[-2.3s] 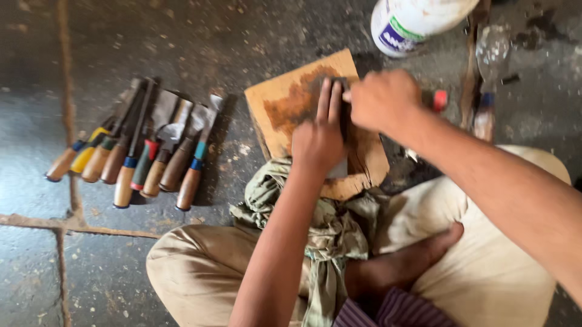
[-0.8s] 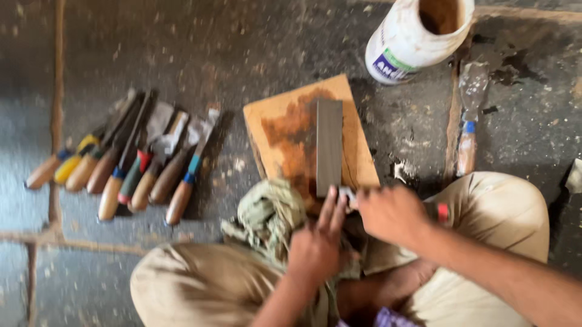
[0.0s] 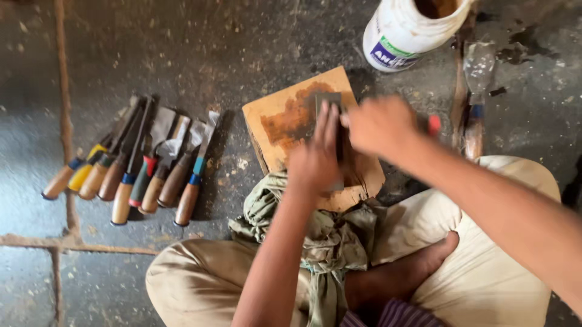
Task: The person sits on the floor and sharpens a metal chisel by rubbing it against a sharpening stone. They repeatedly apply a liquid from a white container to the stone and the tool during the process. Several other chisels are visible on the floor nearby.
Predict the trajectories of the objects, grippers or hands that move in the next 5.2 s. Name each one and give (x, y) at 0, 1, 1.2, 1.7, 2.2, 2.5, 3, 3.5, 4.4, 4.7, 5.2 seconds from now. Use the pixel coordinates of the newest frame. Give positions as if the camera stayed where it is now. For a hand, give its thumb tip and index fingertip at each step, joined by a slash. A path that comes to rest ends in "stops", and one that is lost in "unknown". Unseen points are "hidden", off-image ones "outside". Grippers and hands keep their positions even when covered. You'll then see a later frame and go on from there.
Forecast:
chisel with red and dark green handle: (382, 117) (369, 169) (370, 182) (374, 168) (372, 173) (369, 93) (362, 114) (365, 121) (371, 166) (364, 107) (365, 152)
left hand: (346, 152)/(327, 110) (355, 205)/(333, 160) (354, 217)/(333, 166) (366, 213)/(342, 152) (368, 222)/(337, 160) (362, 138)/(333, 82) (353, 154)/(330, 96) (357, 165)/(332, 107) (358, 205)/(337, 155) (352, 153)/(329, 96) (344, 182)/(329, 139)
right hand: (354, 126)/(363, 133) (365, 174)/(376, 154) (370, 186)/(385, 174) (370, 167)/(390, 162) (372, 178)/(389, 167) (367, 97)/(392, 96) (359, 116)/(384, 122) (365, 123)/(391, 130) (370, 172)/(397, 174) (363, 111)/(390, 115) (361, 153)/(388, 153)

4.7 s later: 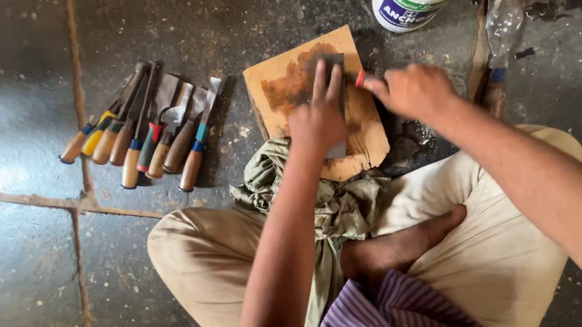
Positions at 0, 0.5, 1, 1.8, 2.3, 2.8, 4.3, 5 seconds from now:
chisel with red and dark green handle: (369, 81) (369, 128) (382, 154) (364, 59) (366, 106) (378, 159) (369, 97) (375, 131)
left hand: (355, 129)/(332, 70) (346, 159)/(331, 114) (347, 198)/(343, 149) (352, 108)/(327, 36) (338, 146)/(328, 93) (348, 201)/(339, 150) (361, 137)/(329, 78) (365, 169)/(335, 116)
right hand: (368, 85)/(397, 91) (365, 130)/(393, 131) (381, 155)/(409, 152) (360, 67)/(394, 80) (364, 111)/(393, 115) (377, 158)/(400, 150) (367, 99)/(395, 110) (373, 134)/(398, 137)

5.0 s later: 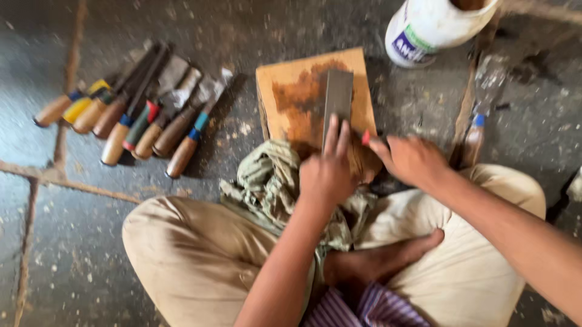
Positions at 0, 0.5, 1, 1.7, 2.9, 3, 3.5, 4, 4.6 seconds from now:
chisel with red and dark green handle: (375, 141) (378, 105) (374, 88) (374, 102) (375, 102) (374, 139) (375, 103) (370, 96) (372, 92)
left hand: (362, 174)/(343, 120) (380, 128)/(351, 77) (365, 127)/(350, 61) (371, 130)/(348, 73) (370, 133)/(345, 76) (368, 170)/(351, 108) (368, 138)/(346, 75) (365, 132)/(341, 70) (366, 137)/(342, 71)
right hand: (372, 144)/(391, 151) (375, 107)/(391, 125) (373, 88)/(390, 107) (371, 104)/(391, 125) (371, 102)/(391, 126) (369, 139)/(390, 148) (373, 105)/(395, 124) (364, 100)/(388, 116) (366, 100)/(389, 120)

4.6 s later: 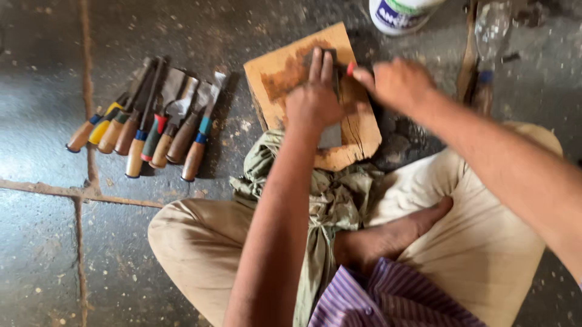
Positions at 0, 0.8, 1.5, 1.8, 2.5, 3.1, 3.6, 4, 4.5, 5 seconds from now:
chisel with red and dark green handle: (360, 72) (364, 137) (371, 152) (362, 79) (369, 143) (370, 157) (370, 142) (377, 140) stops
left hand: (360, 118)/(325, 56) (362, 179)/(328, 126) (365, 201)/(336, 143) (362, 115)/(327, 55) (360, 192)/(335, 137) (367, 202)/(335, 139) (368, 190)/(332, 131) (353, 207)/(332, 165) (347, 213)/(334, 183) (348, 211)/(335, 181)
right hand: (355, 81)/(385, 97) (362, 141)/(390, 148) (369, 152)/(394, 149) (359, 83)/(389, 95) (367, 146)/(396, 151) (367, 156)/(396, 158) (369, 147)/(394, 147) (379, 152)/(402, 138) (386, 155)/(391, 130) (386, 153)/(390, 133)

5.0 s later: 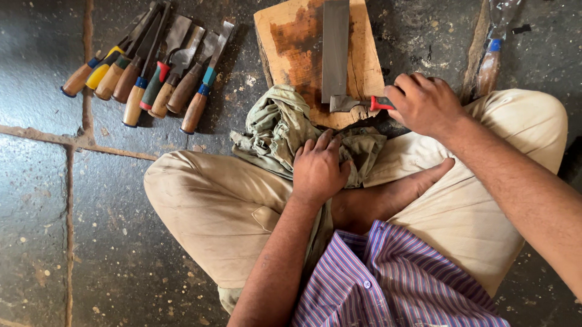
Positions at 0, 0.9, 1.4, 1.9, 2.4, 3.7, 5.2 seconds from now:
chisel with red and dark green handle: (381, 104) (383, 80) (378, 58) (380, 19) (378, 31) (382, 52) (392, 35)
left hand: (346, 165)/(336, 135) (361, 140)/(348, 80) (364, 116)/(347, 55) (370, 67)/(344, 19) (366, 87)/(342, 28) (363, 110)/(344, 48) (373, 83)/(349, 27)
right hand: (388, 114)/(395, 93) (374, 87)/(391, 67) (377, 69)/(383, 62) (375, 36)/(400, 24) (367, 41)/(387, 30) (372, 61)/(394, 54) (369, 44)/(390, 36)

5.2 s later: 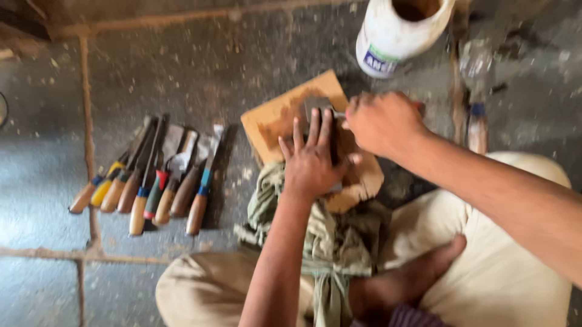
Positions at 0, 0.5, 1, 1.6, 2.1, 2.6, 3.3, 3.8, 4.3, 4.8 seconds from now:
chisel with red and dark green handle: (369, 113) (368, 115) (369, 90) (366, 99) (365, 104) (365, 120) (356, 116) (361, 124) (374, 149) (369, 143)
left hand: (361, 159)/(326, 112) (360, 153)/(326, 107) (357, 130)/(328, 87) (353, 141)/(321, 93) (352, 134)/(321, 93) (356, 159)/(322, 116) (351, 156)/(318, 111) (355, 152)/(324, 108) (362, 186)/(338, 141) (369, 178)/(339, 136)
right hand: (350, 123)/(368, 111) (348, 124)/(364, 110) (349, 111)/(370, 97) (345, 115)/(362, 94) (342, 119)/(361, 98) (343, 135)/(362, 120) (345, 139)/(361, 117) (348, 147)/(364, 117) (369, 155)/(384, 151) (344, 172)/(353, 165)

